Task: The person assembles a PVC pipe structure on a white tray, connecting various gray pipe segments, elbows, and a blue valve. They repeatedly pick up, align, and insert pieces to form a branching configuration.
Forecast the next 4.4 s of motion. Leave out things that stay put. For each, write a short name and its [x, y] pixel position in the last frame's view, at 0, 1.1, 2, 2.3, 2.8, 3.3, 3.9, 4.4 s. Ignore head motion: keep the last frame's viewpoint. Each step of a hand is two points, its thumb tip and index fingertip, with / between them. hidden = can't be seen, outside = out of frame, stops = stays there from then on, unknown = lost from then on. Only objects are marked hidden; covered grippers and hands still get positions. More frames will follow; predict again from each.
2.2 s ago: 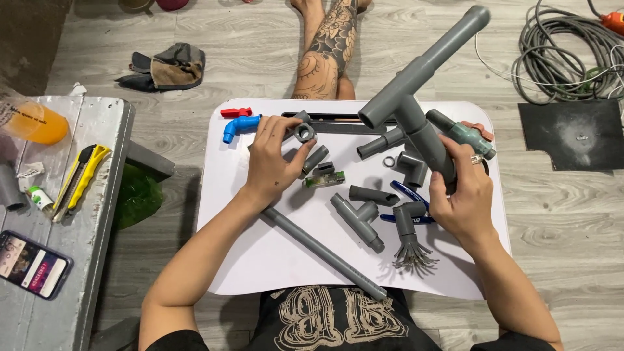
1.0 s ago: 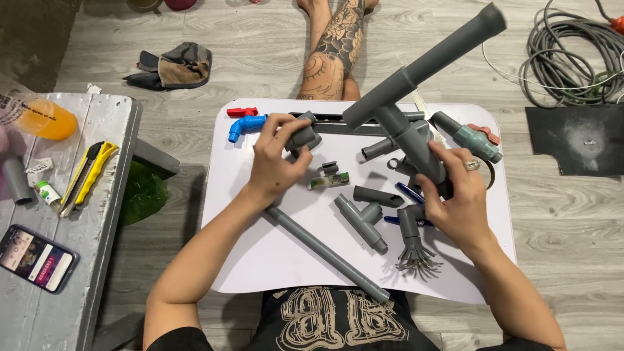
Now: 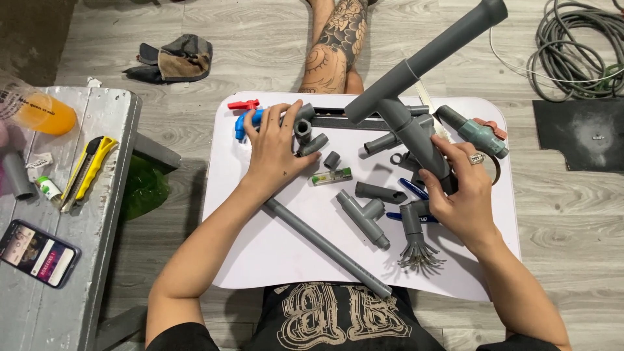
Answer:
branching gray PVC pipe assembly: [413, 135] [408, 137] [460, 122] [453, 129] [447, 127] [445, 128] [443, 128] [423, 143]
left hand: [318, 155]/[302, 103] [325, 139]/[317, 100] [302, 127]/[321, 115] [311, 131]/[320, 132] [300, 133]/[314, 137] [305, 139]/[319, 139] [307, 138]/[321, 139] [317, 139]/[325, 147]
right hand: [420, 167]/[432, 137] [419, 173]/[429, 138] [446, 168]/[448, 143] [442, 172]/[431, 156] [443, 171]/[425, 159] [449, 168]/[420, 152] [448, 168]/[416, 158] [430, 181]/[402, 173]

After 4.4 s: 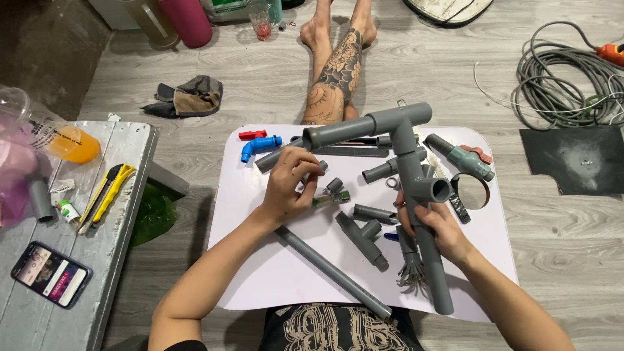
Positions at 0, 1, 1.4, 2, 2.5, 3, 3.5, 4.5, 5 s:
branching gray PVC pipe assembly: [410, 171] [392, 203] [380, 206] [331, 172] [322, 163] [324, 165] stops
gray PVC elbow with frayed pipe end: [409, 258] [409, 258] [409, 258] [409, 258] [414, 260] [412, 254] [410, 253] [418, 254] [436, 242]
left hand: [316, 169]/[322, 176] [360, 250]/[375, 209] [368, 251]/[370, 181] [328, 212]/[346, 188] [306, 197]/[331, 182] [311, 201]/[333, 184] [312, 201]/[335, 184] stops
right hand: [420, 205]/[394, 199] [372, 261]/[371, 231] [365, 262]/[359, 230] [393, 287]/[399, 260] [408, 289]/[409, 272] [398, 277]/[408, 271] [395, 270]/[411, 269] [408, 246]/[423, 252] [424, 228]/[438, 234]

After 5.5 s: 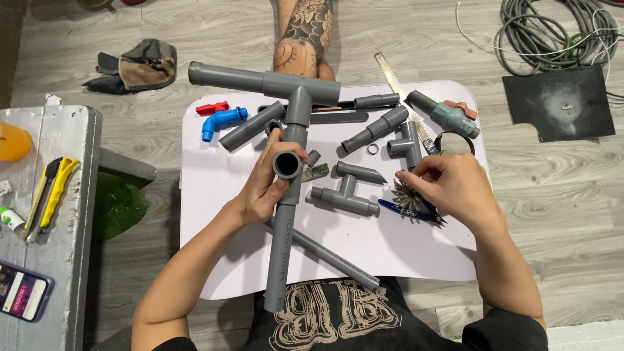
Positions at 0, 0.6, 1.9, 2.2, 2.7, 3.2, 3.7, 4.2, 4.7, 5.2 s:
branching gray PVC pipe assembly: [294, 137] [283, 134] [279, 132] [269, 127] [217, 112] [205, 110] [244, 119] [196, 113] [216, 116] [227, 119]
long straight gray PVC pipe: [320, 251] [320, 251] [337, 226] [331, 235] [306, 255] [330, 216] [364, 162] [369, 169] stops
left hand: [284, 182]/[307, 159] [276, 178]/[298, 155] [274, 178]/[295, 154] [264, 179]/[285, 151] [217, 162]/[233, 128] [204, 159]/[220, 127] [240, 167]/[256, 139] [196, 165]/[214, 128] [215, 163]/[231, 133] [230, 168]/[243, 136]
right hand: [405, 177]/[417, 181] [351, 261]/[352, 247] [367, 245]/[370, 235] [354, 247]/[373, 246] [343, 280]/[348, 258] [411, 219]/[404, 210] [422, 182]/[413, 158] [395, 131]/[382, 126] [286, 114]/[272, 97] [295, 108]/[286, 94]

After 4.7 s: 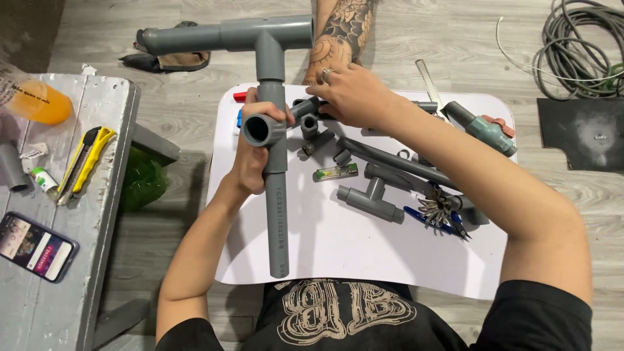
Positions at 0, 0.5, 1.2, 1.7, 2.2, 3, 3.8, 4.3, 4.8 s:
branching gray PVC pipe assembly: [271, 98] [279, 103] [345, 157] [355, 172] [361, 180] [363, 183] [365, 185] [315, 131] [303, 116]
medium gray PVC pipe segment: [301, 109] [309, 107] hidden [566, 151] [523, 150] [534, 156] [518, 156] [456, 64] [427, 47]
left hand: [265, 145]/[281, 117] [276, 152]/[291, 122] [333, 205]/[352, 181] [350, 225]/[361, 197] [355, 230]/[367, 203] [358, 233]/[371, 205] [360, 232]/[373, 209] [331, 179]/[328, 157] [323, 154]/[315, 134]
right hand: [323, 106]/[312, 87] [335, 101]/[329, 86] [431, 126]/[442, 93] [413, 148]/[413, 102] [397, 152]/[413, 107] [401, 152]/[415, 115] [399, 158]/[418, 131] [517, 89]/[531, 68] [437, 126]/[432, 113]

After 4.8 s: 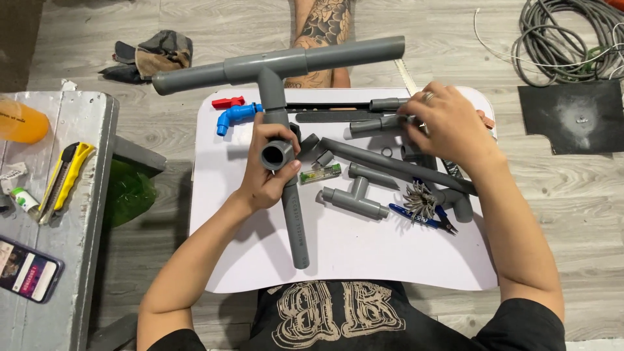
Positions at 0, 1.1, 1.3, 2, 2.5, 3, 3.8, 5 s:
branching gray PVC pipe assembly: [276, 123] [282, 128] [278, 127] [284, 128] [299, 133] [302, 136] [299, 158] [301, 152]
medium gray PVC pipe segment: [367, 52] [356, 46] [352, 40] [349, 41] [361, 68] [363, 66] [337, 81] [342, 90]
gray PVC pipe with middle coupling: [385, 124] [394, 150] [387, 146] [409, 123] [388, 140] [384, 160] [394, 203] [381, 193]
left hand: [299, 159]/[289, 139] [316, 172]/[306, 131] [298, 185]/[303, 127] [302, 178]/[311, 135] [318, 178]/[322, 144] [323, 180]/[325, 146] [338, 209]/[334, 169] [338, 202]/[339, 164]
right hand: [414, 123]/[408, 111] [403, 149]/[394, 132] [394, 148]/[387, 135] [411, 143]/[389, 117] [385, 158]/[373, 136] [368, 181]/[369, 155] [365, 209]/[384, 198] [358, 198]/[365, 185]

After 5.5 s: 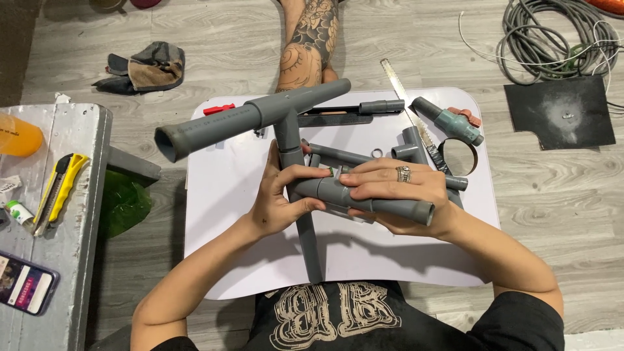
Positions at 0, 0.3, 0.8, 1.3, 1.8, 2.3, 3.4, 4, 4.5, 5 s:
branching gray PVC pipe assembly: [292, 159] [288, 166] [281, 164] [211, 110] [194, 105] [191, 106] [287, 134] [283, 132] [277, 130] [277, 132]
small gray PVC elbow fitting: hidden hidden hidden hidden hidden hidden [403, 131] [395, 132] [370, 177] [369, 189]
medium gray PVC pipe segment: [330, 90] [324, 86] [319, 83] [262, 53] [249, 42] [248, 43] [361, 104] [352, 97] [345, 88] [342, 94]
gray PVC pipe with middle coupling: [372, 200] [379, 212] [366, 213] [280, 133] [244, 129] [239, 126] [276, 146] [276, 146] [272, 149] [272, 138]
short gray PVC pipe stub: hidden hidden hidden [284, 155] [284, 155] hidden [432, 165] [405, 156] [386, 194] [381, 207]
left hand: [329, 208]/[329, 170] [332, 220]/[332, 179] [327, 224]/[327, 174] [251, 161]/[250, 119] [225, 153]/[231, 110] [220, 154]/[229, 110] [290, 163]/[276, 105] [290, 161]/[278, 106] [287, 157]/[269, 102] [286, 159]/[270, 105]
right hand: [347, 203]/[354, 195] [349, 213]/[357, 210] [341, 213]/[345, 205] [334, 169]/[330, 113] [293, 162]/[283, 140] [293, 153]/[277, 145] [408, 167]/[407, 153] [391, 160]/[391, 147] [380, 196]/[372, 186] [381, 210]/[367, 201]

